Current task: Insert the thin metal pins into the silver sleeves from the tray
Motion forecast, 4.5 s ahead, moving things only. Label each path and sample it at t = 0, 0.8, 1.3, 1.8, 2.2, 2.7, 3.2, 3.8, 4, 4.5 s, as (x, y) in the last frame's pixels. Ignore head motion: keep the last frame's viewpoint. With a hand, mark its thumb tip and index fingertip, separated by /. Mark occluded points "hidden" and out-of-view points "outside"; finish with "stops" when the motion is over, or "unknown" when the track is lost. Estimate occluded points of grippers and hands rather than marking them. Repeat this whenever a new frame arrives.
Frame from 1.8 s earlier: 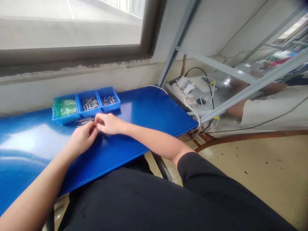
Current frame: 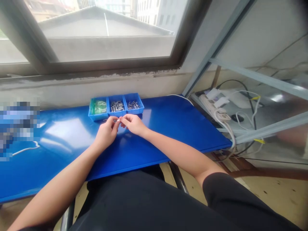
right hand: (118, 118)/(121, 123) (119, 121)/(120, 124) (120, 119)/(121, 120) (122, 117)/(120, 113) (122, 124)/(119, 123) (123, 125)/(119, 123) (123, 129)/(118, 127) (124, 123)/(121, 122) (122, 121)/(122, 121) (121, 122)/(121, 120)

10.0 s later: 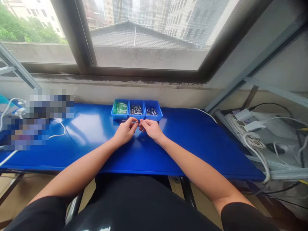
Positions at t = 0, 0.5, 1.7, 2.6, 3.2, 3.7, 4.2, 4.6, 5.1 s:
thin metal pin: (140, 123) (140, 123) hidden hidden hidden hidden (144, 134) stops
thin metal pin: hidden hidden hidden hidden hidden (136, 131) (138, 123) stops
left hand: (138, 124)/(138, 123) (138, 124)/(137, 125) (136, 123)/(136, 127) (133, 121)/(133, 125) (131, 119)/(132, 124) (134, 121)/(134, 126) (136, 125)/(136, 124) stops
right hand: (140, 119)/(139, 127) (140, 119)/(139, 127) (145, 114)/(144, 121) (132, 141)/(128, 135) (131, 137)/(127, 132) (139, 132)/(135, 132) (138, 125)/(138, 124) (137, 125)/(139, 123) (138, 123)/(141, 122)

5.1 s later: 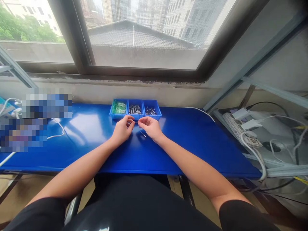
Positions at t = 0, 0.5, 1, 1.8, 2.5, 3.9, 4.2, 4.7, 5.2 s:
left hand: (134, 124)/(134, 120) (133, 122)/(134, 120) (135, 124)/(135, 120) (135, 123)/(135, 120) (135, 123)/(135, 120) (135, 122)/(134, 126) (135, 121)/(133, 128) (136, 124)/(136, 123) (135, 121)/(134, 130)

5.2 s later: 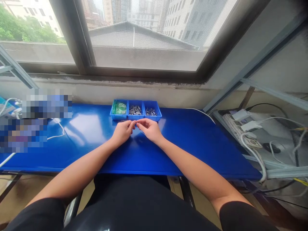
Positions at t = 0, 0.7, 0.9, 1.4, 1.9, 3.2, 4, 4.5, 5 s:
left hand: (136, 122)/(134, 130) (138, 126)/(138, 125) (137, 125)/(137, 125) (135, 123)/(135, 128) (135, 123)/(134, 128) (136, 125)/(135, 129) (136, 124)/(134, 129) (135, 123)/(135, 127) (135, 124)/(135, 123)
right hand: (136, 125)/(136, 123) (139, 122)/(139, 122) (138, 123)/(139, 123) (137, 124)/(138, 124) (141, 119)/(142, 120) (142, 134)/(136, 129) (137, 126)/(137, 123) stops

